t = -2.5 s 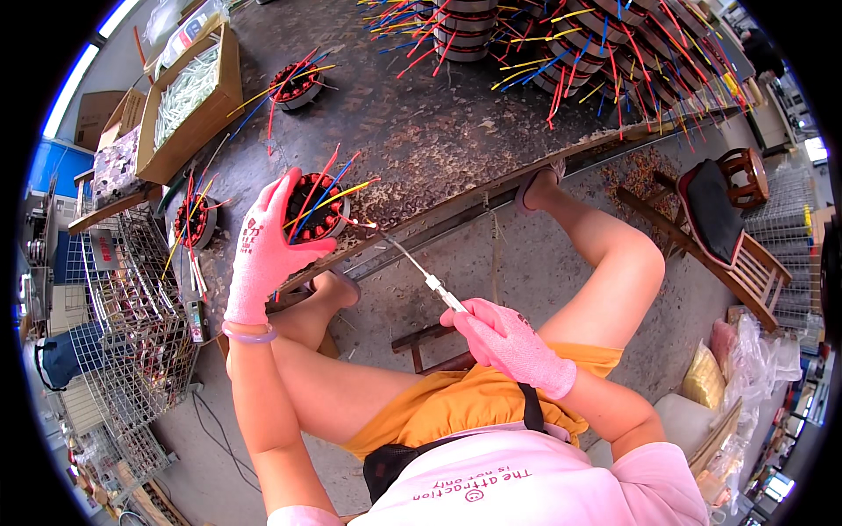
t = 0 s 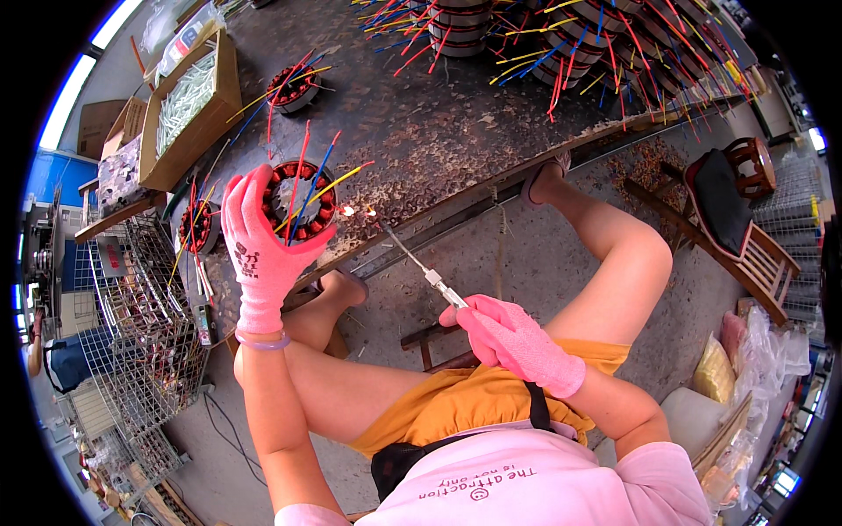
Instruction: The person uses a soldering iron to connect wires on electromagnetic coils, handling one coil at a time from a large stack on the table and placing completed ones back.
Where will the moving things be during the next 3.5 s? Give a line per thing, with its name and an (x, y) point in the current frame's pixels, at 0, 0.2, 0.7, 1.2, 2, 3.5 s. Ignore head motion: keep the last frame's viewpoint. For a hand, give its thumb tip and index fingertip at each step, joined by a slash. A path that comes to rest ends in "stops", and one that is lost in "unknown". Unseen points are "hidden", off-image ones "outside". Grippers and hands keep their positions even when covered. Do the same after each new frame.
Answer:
slim metal soldering torch: (433, 277) (433, 277) (455, 273) (445, 279) stops
round stator coil with colored wires: (299, 201) (299, 200) (313, 221) stops
left hand: (323, 225)/(268, 165) (322, 225)/(269, 166) (325, 253)/(297, 180) (329, 253)/(310, 179) stops
right hand: (461, 313)/(448, 325) (461, 313)/(448, 325) (482, 307)/(467, 320) (474, 314)/(460, 324) stops

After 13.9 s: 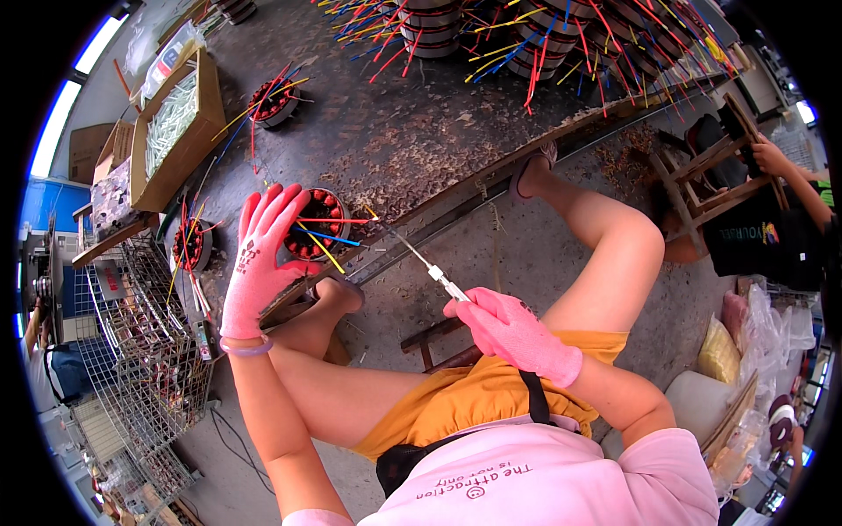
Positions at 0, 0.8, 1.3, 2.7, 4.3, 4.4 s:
slim metal soldering torch: (435, 272) (435, 273) (433, 273) (450, 266) (492, 223) (494, 221)
round stator coil with colored wires: (314, 225) (314, 225) (314, 225) (314, 233) (251, 84) (254, 83)
left hand: (307, 265)/(306, 193) (308, 265)/(306, 192) (309, 266)/(306, 192) (315, 269)/(303, 192) (275, 100)/(235, 71) (276, 101)/(236, 72)
right hand: (460, 309)/(452, 319) (461, 305)/(450, 314) (460, 306)/(451, 314) (476, 300)/(461, 312) (515, 257)/(496, 271) (515, 256)/(496, 270)

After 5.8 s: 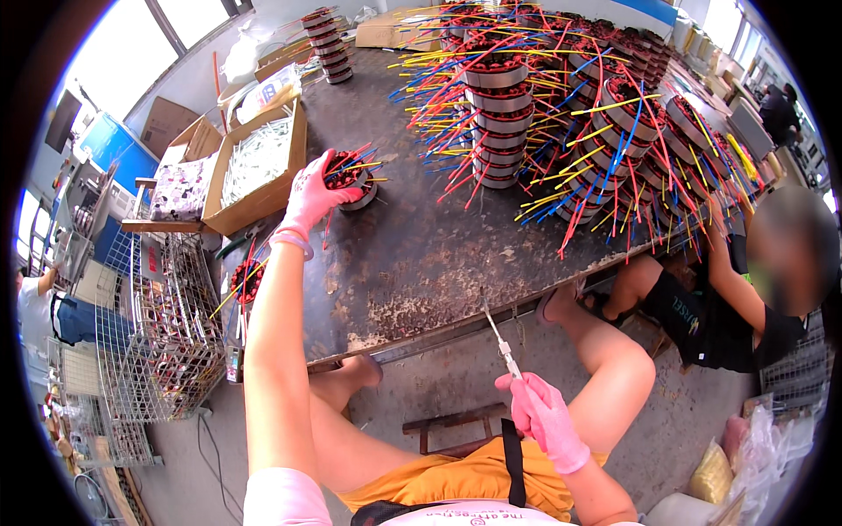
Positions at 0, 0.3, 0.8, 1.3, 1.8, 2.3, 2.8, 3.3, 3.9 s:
slim metal soldering torch: (505, 348) (501, 351) (501, 352) (501, 350) (503, 352) (477, 366) (455, 383) (445, 388) (444, 389)
round stator coil with colored wires: (249, 280) (249, 280) (249, 280) (249, 280) (249, 280) (271, 278) (347, 314) stops
left hand: (356, 195)/(329, 152) (360, 195)/(329, 154) (356, 186)/(330, 153) (357, 185)/(334, 154) (254, 262)/(226, 228) (290, 304)/(260, 254) (353, 344)/(337, 277) stops
right hand: (516, 381)/(498, 387) (512, 382)/(496, 388) (513, 382)/(496, 388) (512, 384)/(497, 387) (514, 385)/(498, 389) (488, 400)/(475, 403) (470, 411)/(459, 418) (462, 416)/(453, 427) (460, 417)/(451, 426)

